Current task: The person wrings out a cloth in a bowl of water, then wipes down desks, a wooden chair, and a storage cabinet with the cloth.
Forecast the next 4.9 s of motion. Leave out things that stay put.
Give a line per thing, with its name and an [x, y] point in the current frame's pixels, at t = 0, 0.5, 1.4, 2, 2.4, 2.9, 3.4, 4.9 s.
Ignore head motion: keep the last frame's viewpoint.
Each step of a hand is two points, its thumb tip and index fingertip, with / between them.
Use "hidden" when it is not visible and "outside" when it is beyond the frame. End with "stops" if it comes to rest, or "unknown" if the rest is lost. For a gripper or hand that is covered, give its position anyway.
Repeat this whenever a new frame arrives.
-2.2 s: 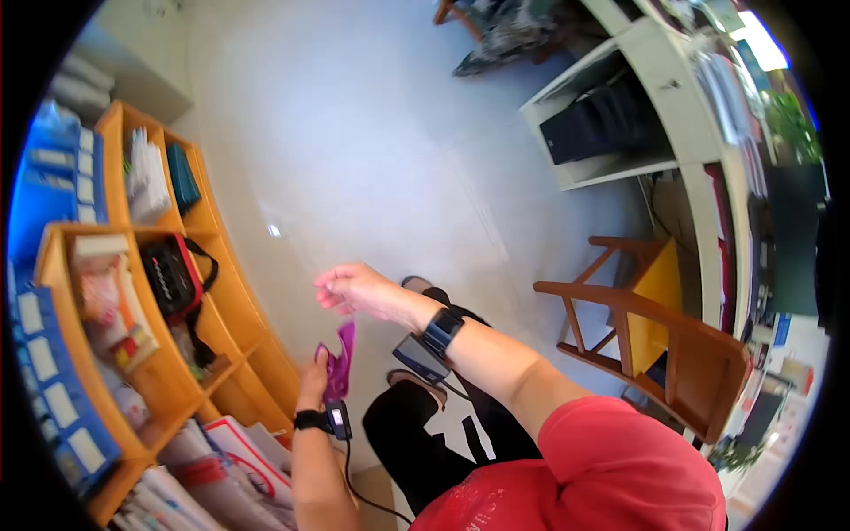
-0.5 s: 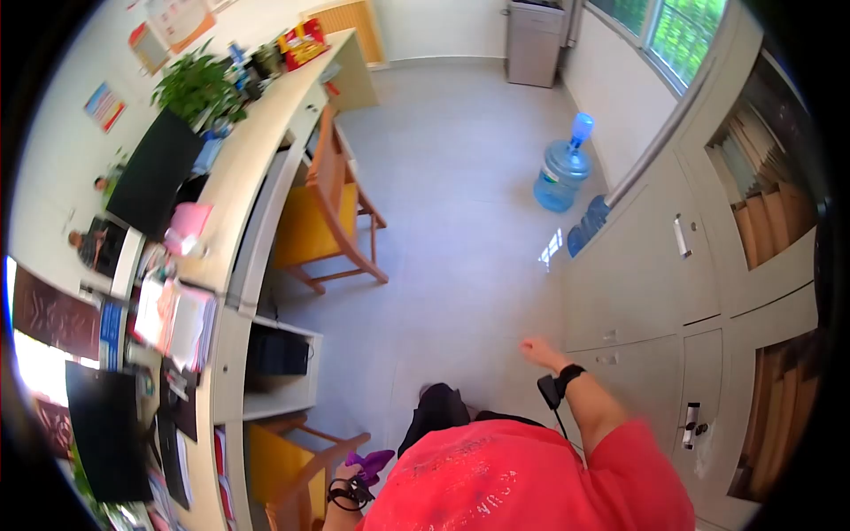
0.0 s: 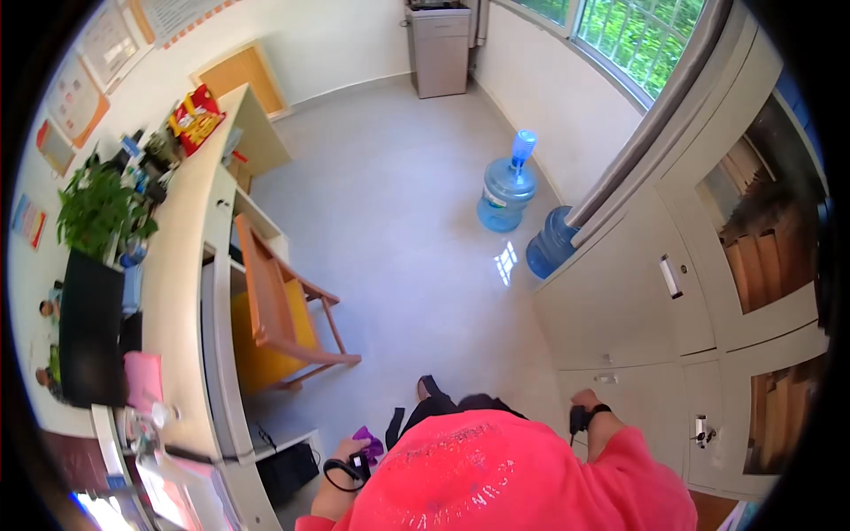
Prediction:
purple cloth: [368, 442] [345, 184] [329, 219] [315, 122] [309, 110] [274, 84] [241, 108] [159, 168]
left hand: [371, 439]/[371, 441] [336, 173]/[329, 185] [331, 214]/[330, 219] [309, 121]/[310, 125] [307, 108]/[307, 112] [276, 82]/[276, 86] [243, 105]/[243, 109] [160, 165]/[161, 168]
right hand: [572, 404]/[574, 402] [526, 217]/[527, 217] [468, 150]/[470, 151] [417, 92]/[417, 96] [374, 67]/[374, 70] [323, 50]/[325, 50] [261, 33]/[259, 39] [157, 123]/[158, 125]

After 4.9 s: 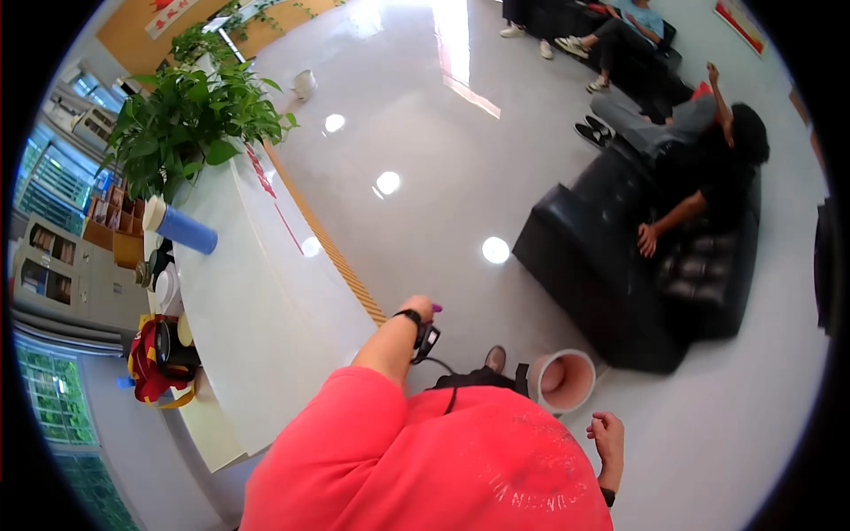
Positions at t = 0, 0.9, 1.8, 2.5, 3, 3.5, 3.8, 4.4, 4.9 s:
purple cloth: [436, 309] [369, 193] [363, 106] [326, 49] [301, 61] [286, 60] [290, 74] [304, 89] [297, 76]
left hand: [430, 319]/[428, 313] [368, 192]/[369, 195] [358, 106]/[360, 103] [321, 51]/[320, 54] [299, 61]/[300, 62] [286, 60]/[287, 61] [294, 72]/[294, 77] [295, 75]/[296, 80] [294, 81]/[298, 81]
right hand: [595, 421]/[592, 417] [545, 173]/[543, 178] [435, 41]/[435, 46] [426, 34]/[430, 34] [343, 23]/[345, 26] [303, 41]/[304, 44] [301, 54]/[301, 57] [309, 85]/[308, 91] [293, 73]/[296, 74]

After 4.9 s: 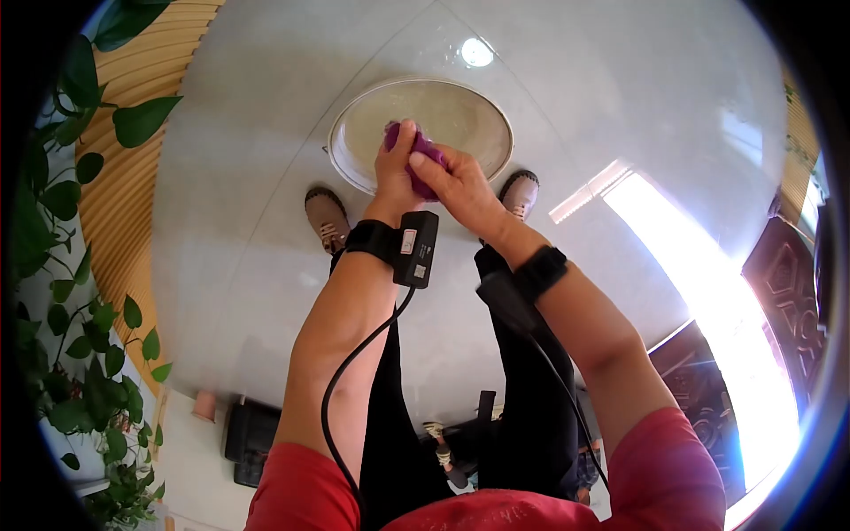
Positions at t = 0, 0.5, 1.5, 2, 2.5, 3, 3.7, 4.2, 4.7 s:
purple cloth: [417, 157] [410, 111] [427, 178] [428, 160] [455, 224] [460, 210] outside hidden outside
left hand: [397, 122]/[416, 131] [400, 113]/[381, 124] [415, 155]/[438, 166] [450, 187]/[437, 179] [466, 199]/[478, 225] [491, 218]/[473, 211] outside unknown
right hand: [410, 161]/[410, 170] [425, 115]/[434, 110] [448, 111]/[407, 136] [408, 140]/[423, 147] [432, 154]/[409, 163] [421, 133]/[418, 168] [396, 529]/[360, 471] unknown

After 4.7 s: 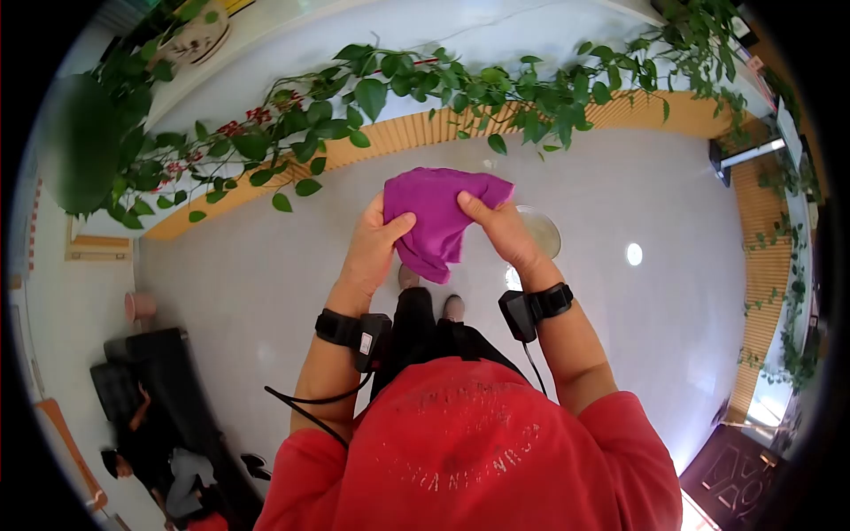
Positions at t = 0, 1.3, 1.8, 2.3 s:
purple cloth: [437, 215] [165, 307] [110, 297] [110, 283]
left hand: [415, 212]/[416, 187] [175, 337]/[167, 328] [105, 315]/[107, 313] [116, 340]/[118, 339]
right hand: [461, 193]/[450, 187] [172, 303]/[164, 299] [103, 277]/[105, 285] [108, 277]/[108, 283]

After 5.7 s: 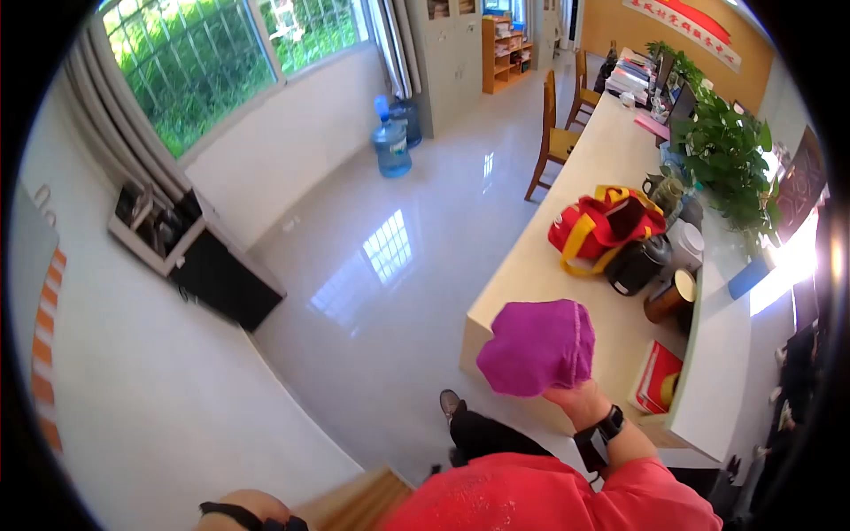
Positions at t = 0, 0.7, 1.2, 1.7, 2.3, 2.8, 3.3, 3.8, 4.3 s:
purple cloth: hidden [489, 209] [463, 148] [506, 108] [509, 60] [522, 48] [541, 46] [544, 41] [559, 42]

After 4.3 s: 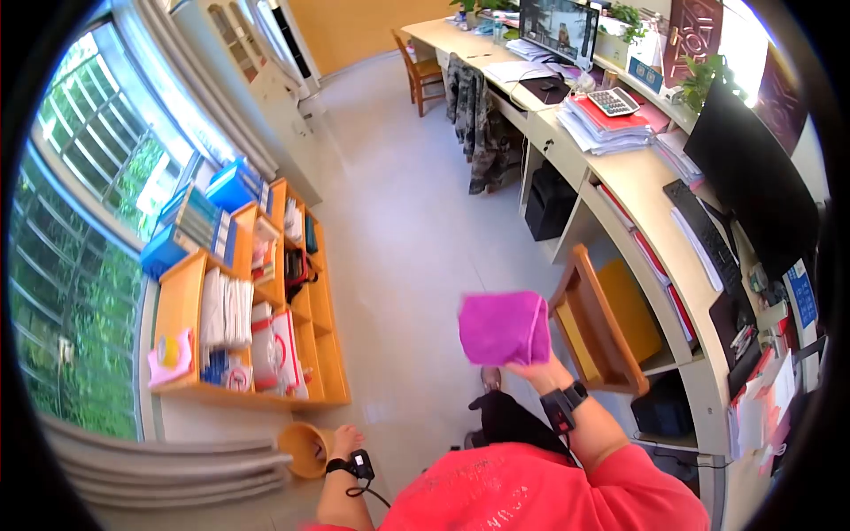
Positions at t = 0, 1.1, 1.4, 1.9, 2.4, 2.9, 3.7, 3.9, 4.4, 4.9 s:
purple cloth: [505, 328] [450, 107] [458, 89] [495, 52] [483, 58] [486, 59] [481, 50] [471, 50] [480, 50] [500, 57]
black and clear pen: hidden [480, 56] [480, 56] [480, 56] [480, 56] [480, 56] [464, 46] stops
left hand: [355, 428]/[357, 426] [340, 245]/[338, 250] [347, 178]/[348, 184] [365, 145]/[366, 149] [384, 116]/[383, 118] [471, 54]/[471, 52] [456, 47]/[456, 46] stops
right hand: [522, 309]/[497, 308] [461, 100]/[451, 98] [474, 82]/[461, 82] [505, 46]/[499, 46] [475, 56]/[487, 56] [468, 62]/[483, 59] [470, 49]/[480, 49] [464, 50]/[470, 48] [471, 52]/[479, 48] [490, 56]/[502, 55]

